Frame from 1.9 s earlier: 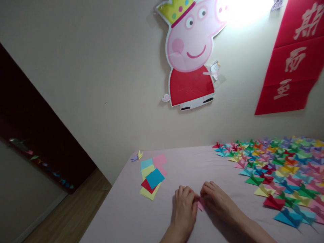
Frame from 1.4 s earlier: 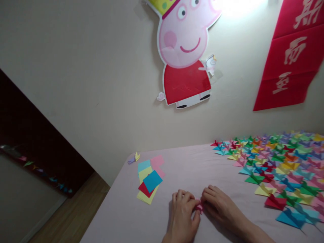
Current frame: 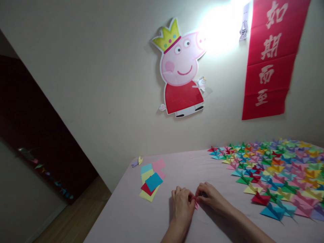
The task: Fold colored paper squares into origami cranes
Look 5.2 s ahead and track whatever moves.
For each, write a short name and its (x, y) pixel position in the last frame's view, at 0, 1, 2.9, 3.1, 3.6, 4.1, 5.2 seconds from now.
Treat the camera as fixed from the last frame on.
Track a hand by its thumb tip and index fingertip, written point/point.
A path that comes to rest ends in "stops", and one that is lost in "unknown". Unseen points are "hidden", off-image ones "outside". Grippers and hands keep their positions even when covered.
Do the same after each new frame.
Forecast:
small folded pink origami paper: (196, 202) (194, 200) (194, 183) stops
left hand: (191, 198)/(194, 201) (193, 198)/(193, 199) (196, 179)/(197, 185) (196, 181)/(196, 186) (196, 180)/(197, 186) (195, 177)/(196, 185) (198, 180)/(199, 187)
right hand: (200, 197)/(198, 201) (196, 197)/(196, 198) (194, 180)/(196, 184) (195, 179)/(196, 184) (194, 180)/(197, 185) (196, 177)/(198, 183) (197, 176)/(200, 183)

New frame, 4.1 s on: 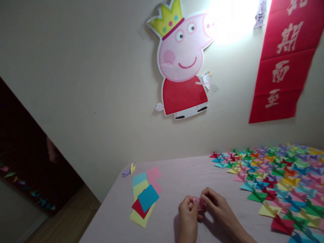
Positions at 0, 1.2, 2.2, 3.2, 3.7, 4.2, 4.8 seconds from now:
left hand: (200, 196)/(200, 205) (204, 199)/(204, 207) (207, 207)/(206, 206) (202, 199)/(206, 205) (203, 199)/(204, 206) (202, 199)/(203, 205) (199, 212)/(198, 198)
right hand: (201, 195)/(203, 203) (202, 193)/(206, 203) (202, 194)/(206, 202) (202, 192)/(206, 200) (202, 192)/(206, 202) (206, 187)/(207, 199) (204, 197)/(201, 199)

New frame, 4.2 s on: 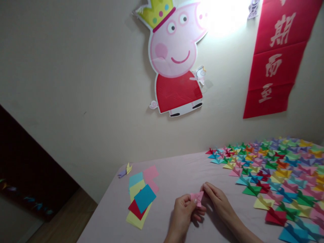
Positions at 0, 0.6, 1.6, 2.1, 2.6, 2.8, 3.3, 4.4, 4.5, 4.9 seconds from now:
small folded pink origami paper: (197, 198) (197, 200) (196, 210) (197, 209) (201, 211) (200, 210) (199, 210) (197, 210) (197, 211) (194, 195)
left hand: (198, 197)/(200, 203) (196, 210)/(195, 196) (197, 215)/(199, 211) (194, 210)/(197, 210) (195, 206)/(197, 210) (195, 207)/(197, 211) (195, 204)/(197, 210) (192, 201)/(195, 206) (193, 201)/(195, 205) (197, 195)/(201, 193)
right hand: (202, 185)/(204, 196) (201, 194)/(198, 197) (200, 211)/(196, 214) (199, 203)/(200, 210) (202, 203)/(202, 209) (203, 202)/(203, 209) (200, 204)/(201, 208) (200, 205)/(199, 207) (198, 203)/(199, 207) (198, 192)/(200, 198)

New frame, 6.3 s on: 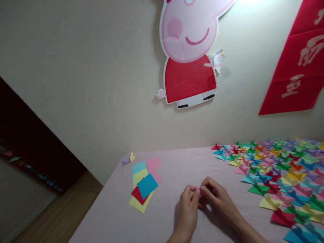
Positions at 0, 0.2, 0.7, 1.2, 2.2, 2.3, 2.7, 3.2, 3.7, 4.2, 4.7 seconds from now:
small folded pink origami paper: (199, 191) (200, 192) (201, 193) (200, 193) (200, 197) (199, 196) (198, 197) (198, 196) (199, 196) (201, 196) (202, 199)
left hand: (200, 187)/(201, 194) (200, 187)/(200, 194) (200, 187)/(202, 196) (199, 188)/(201, 197) (212, 220)/(199, 195) (214, 222)/(200, 196) (214, 221)/(201, 197) (209, 227)/(195, 199) (201, 205)/(197, 189) (201, 200)/(202, 198) (199, 197)/(203, 199)
right hand: (201, 186)/(204, 193) (202, 186)/(204, 194) (202, 184)/(207, 194) (202, 186)/(203, 193) (205, 189)/(203, 190) (205, 189)/(203, 190) (203, 191)/(203, 189) (206, 190)/(202, 189) (205, 190)/(202, 188) (208, 189)/(203, 191) (205, 196)/(206, 200)

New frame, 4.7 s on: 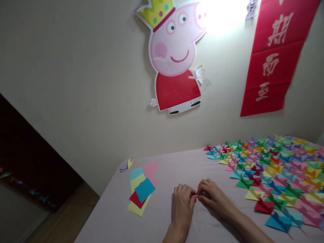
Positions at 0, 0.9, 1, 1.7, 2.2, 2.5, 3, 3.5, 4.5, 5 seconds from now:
small folded pink origami paper: (196, 197) (191, 186) (193, 186) (192, 186) (191, 187) stops
left hand: (193, 196)/(197, 197) (187, 187)/(190, 191) (188, 187)/(190, 191) (192, 188)/(193, 193) (192, 188)/(192, 193) (192, 188)/(192, 194) (192, 188)/(191, 194) (193, 190)/(192, 193) (192, 188)/(191, 193) (192, 187)/(191, 193)
right hand: (198, 194)/(200, 197) (196, 186)/(198, 191) (192, 186)/(193, 191) stops

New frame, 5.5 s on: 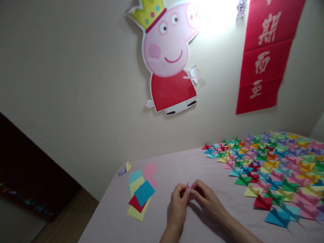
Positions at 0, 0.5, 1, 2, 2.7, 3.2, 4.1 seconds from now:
small folded pink origami paper: (188, 190) (190, 189) (191, 191) (192, 189) (193, 192) (191, 191) (195, 186)
left hand: (191, 188)/(190, 194) (189, 187)/(188, 190) (190, 189)/(189, 191) (192, 189)/(191, 191) (194, 194)/(195, 198) (190, 189)/(191, 196) (193, 191)/(194, 198)
right hand: (190, 189)/(193, 194) (193, 188)/(195, 194) (191, 190)/(193, 195) (192, 188)/(195, 195) (194, 187)/(196, 193) (193, 186)/(194, 191) (196, 182)/(198, 188)

